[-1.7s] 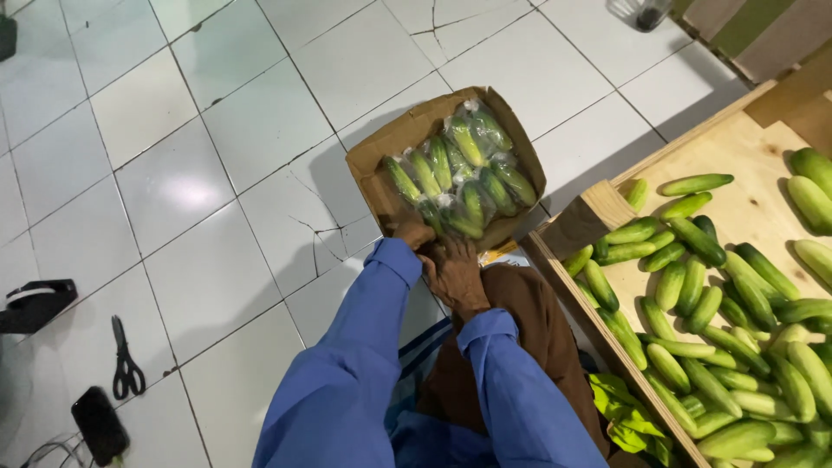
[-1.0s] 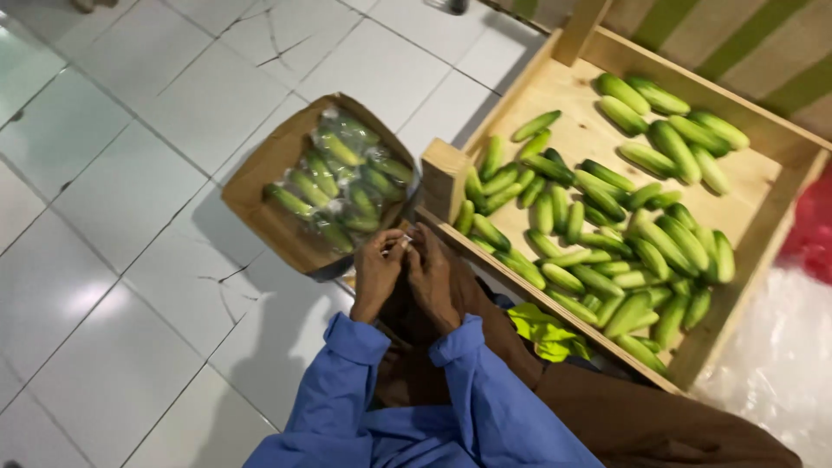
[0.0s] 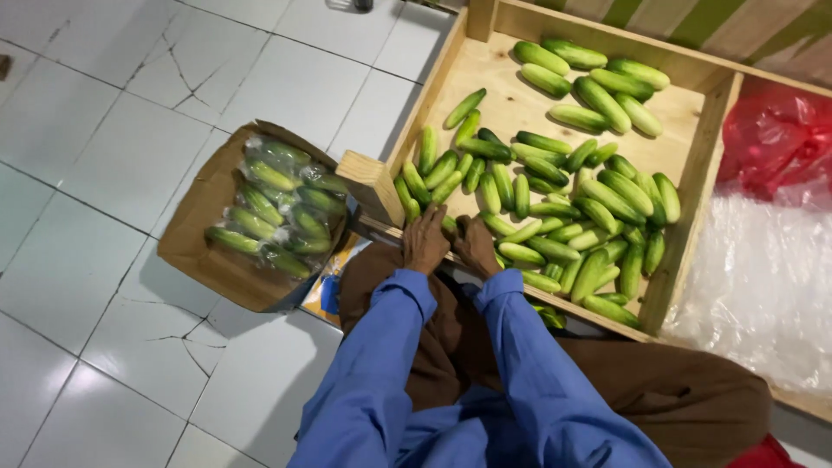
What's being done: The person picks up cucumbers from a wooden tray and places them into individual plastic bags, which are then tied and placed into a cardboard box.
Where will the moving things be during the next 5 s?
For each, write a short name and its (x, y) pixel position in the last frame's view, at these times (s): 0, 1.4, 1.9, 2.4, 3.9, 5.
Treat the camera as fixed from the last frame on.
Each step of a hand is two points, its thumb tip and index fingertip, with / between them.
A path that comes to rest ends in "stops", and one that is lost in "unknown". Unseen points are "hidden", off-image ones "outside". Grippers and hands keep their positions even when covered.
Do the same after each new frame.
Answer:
green cucumber: (450, 227) (495, 260) (505, 275) (521, 298) (537, 314) (533, 308)
neon yellow cloth: (547, 316) (512, 313) (539, 330) (565, 307) (579, 309) (550, 366)
left hand: (440, 234)/(445, 208) (492, 246)/(507, 235) (509, 257)/(516, 250) (519, 275)/(531, 262) (546, 284)/(556, 270) (566, 301)/(557, 277)
right hand: (450, 232)/(459, 228) (498, 338)/(502, 303) (544, 347)/(550, 326) (560, 363)/(558, 313) (612, 336)/(597, 309) (578, 307)/(530, 321)

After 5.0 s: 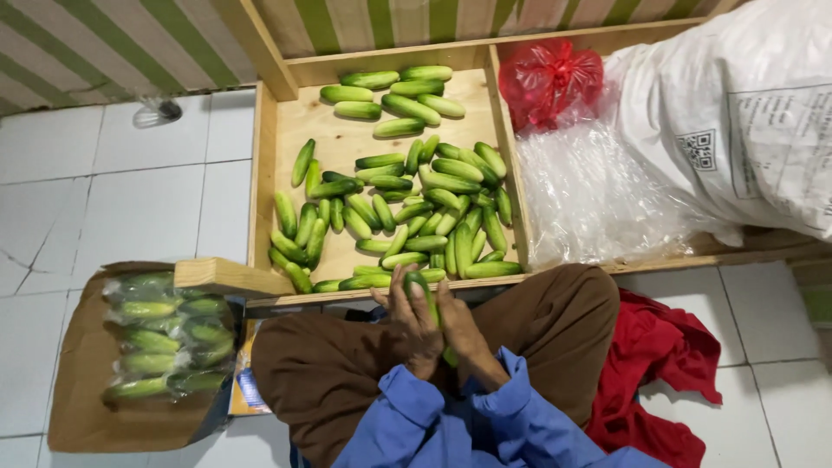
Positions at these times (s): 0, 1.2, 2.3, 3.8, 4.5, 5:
green cucumber: (421, 299) (439, 255) (545, 221) (459, 208) (420, 245) (468, 237)
neon yellow cloth: (446, 341) (440, 312) stops
small clear plastic bag: hidden hidden (601, 198) (464, 183) (401, 217) (400, 232)
left hand: (426, 284)/(414, 267) (427, 231)/(432, 235) (558, 204)/(551, 207) (457, 188)/(459, 179) (386, 241)/(408, 217) (373, 235)/(370, 228)
right hand: (441, 283)/(417, 313) (475, 264)/(471, 257) (588, 209)/(592, 202) (537, 209)/(543, 192) (422, 247)/(425, 238) (439, 239)/(450, 220)

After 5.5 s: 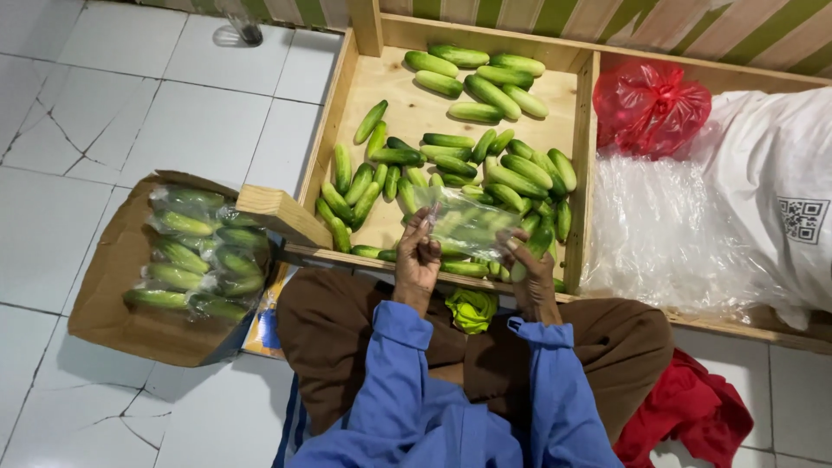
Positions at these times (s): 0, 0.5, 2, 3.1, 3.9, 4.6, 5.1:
green cucumber: (530, 252) (523, 246) (485, 255) (486, 263) (459, 248) (465, 261) (472, 256)
small clear plastic bag: (465, 226) (439, 225) (451, 243) (460, 246) (460, 240) (470, 256) (473, 252)
left hand: (426, 222)/(426, 211) (457, 242)/(425, 221) (445, 257)/(453, 241) (472, 242)/(476, 240) (449, 231)/(442, 231) (463, 236)/(468, 244) (467, 242)/(462, 234)
right hand: (509, 241)/(514, 231) (498, 240)/(508, 239) (475, 262)/(473, 242) (481, 273)/(493, 254) (485, 241)/(476, 239) (496, 242)/(500, 235) (494, 240)/(501, 231)

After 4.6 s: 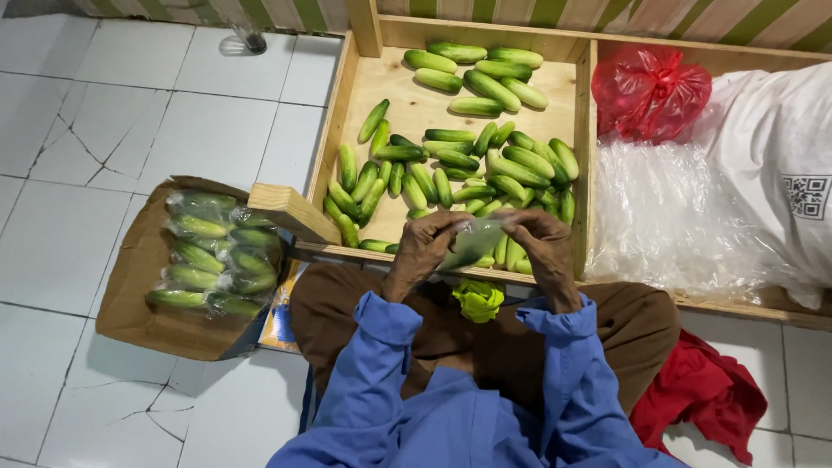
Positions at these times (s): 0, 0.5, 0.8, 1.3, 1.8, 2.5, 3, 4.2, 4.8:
green cucumber: (471, 246) (476, 240) (482, 233) (480, 236) (477, 247) (489, 250) (488, 257) (484, 280) (481, 285)
small clear plastic bag: (474, 241) (477, 236) (483, 229) (481, 232) (479, 243) (492, 246) (491, 252) (490, 276) (484, 278)
left hand: (467, 222)/(472, 229) (472, 227)/(466, 219) (486, 218)/(469, 220) (480, 208)/(474, 212) (493, 214)/(486, 210) (495, 235)/(495, 230) (499, 238)/(501, 233) (514, 262)/(516, 228) (503, 249)/(496, 250)
right hand: (500, 227)/(504, 219) (498, 224)/(504, 215) (499, 219)/(504, 213) (490, 225)/(495, 218) (485, 237)/(491, 223) (504, 232)/(510, 227) (509, 234)/(511, 230) (515, 262)/(531, 210) (503, 262)/(501, 229)

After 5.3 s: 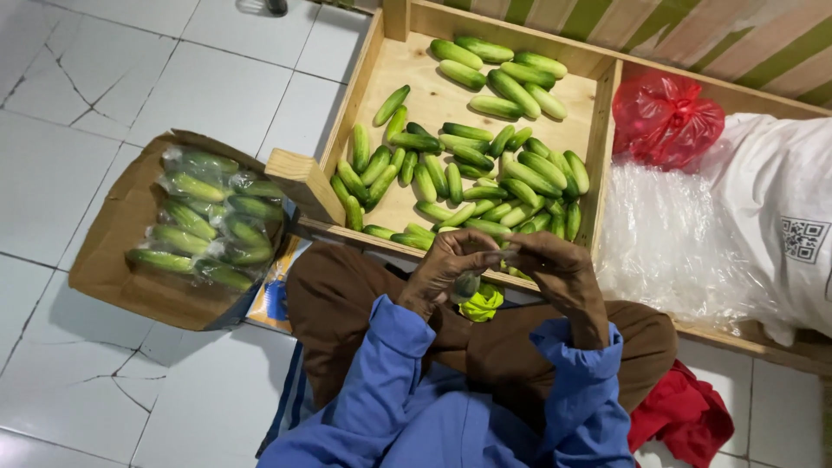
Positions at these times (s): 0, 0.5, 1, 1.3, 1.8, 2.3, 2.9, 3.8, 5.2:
green cucumber: (465, 282) (469, 277) (478, 283) (476, 244) (491, 264) (451, 218) (462, 253) (456, 254) (449, 247)
small clear plastic bag: (468, 277) (473, 271) (481, 276) (480, 241) (494, 252) (459, 222) (462, 244) (457, 246) (448, 240)
left hand: (497, 257)/(495, 245) (486, 248)/(488, 240) (505, 248)/(508, 242) (455, 212)/(465, 217) (490, 237)/(485, 246) (478, 236)/(474, 242) (457, 232)/(459, 224) (456, 233)/(452, 226) (442, 226)/(444, 232)
right hand: (508, 262)/(507, 247) (507, 257)/(511, 230) (510, 251)/(514, 241) (508, 227)/(512, 221) (503, 260)/(508, 257) (475, 260)/(479, 259) (471, 231)/(469, 228) (459, 242)/(460, 234) (449, 225)/(449, 225)

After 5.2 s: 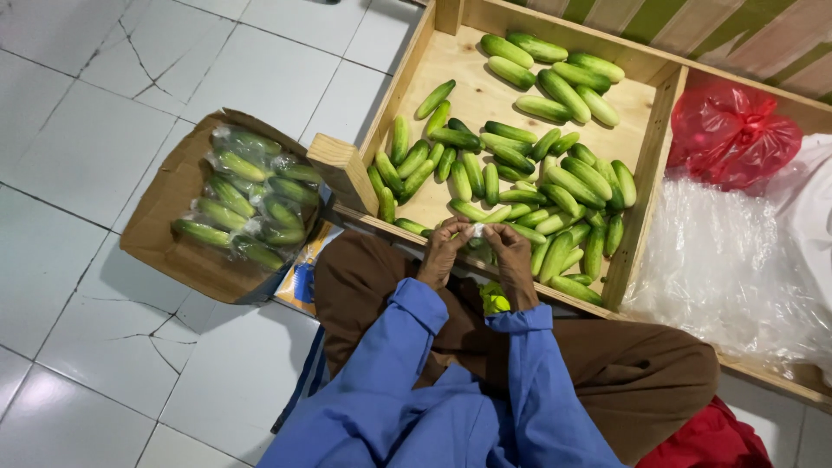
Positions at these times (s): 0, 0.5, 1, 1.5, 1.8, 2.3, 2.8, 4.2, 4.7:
green cucumber: (478, 250) (469, 247) (465, 248) (460, 247) (461, 244) (451, 239) (450, 248) (259, 245) (265, 240)
small clear plastic bag: (478, 242) (469, 239) (465, 239) (461, 234) (463, 233) (456, 236) (452, 246) (257, 243) (263, 238)
left hand: (474, 228)/(475, 233) (466, 223)/(466, 232) (463, 221)/(467, 219) (455, 223)/(462, 221) (459, 223)/(452, 219) (459, 240)/(460, 220) (449, 238)/(450, 233) (195, 199)/(201, 198) (199, 188)/(202, 191)
right hand: (481, 227)/(481, 227) (477, 229)/(473, 228) (473, 222)/(480, 220) (453, 233)/(462, 220) (460, 230)/(464, 219) (459, 239)/(474, 216) (455, 238)/(462, 220) (250, 211)/(253, 198) (250, 195)/(241, 188)

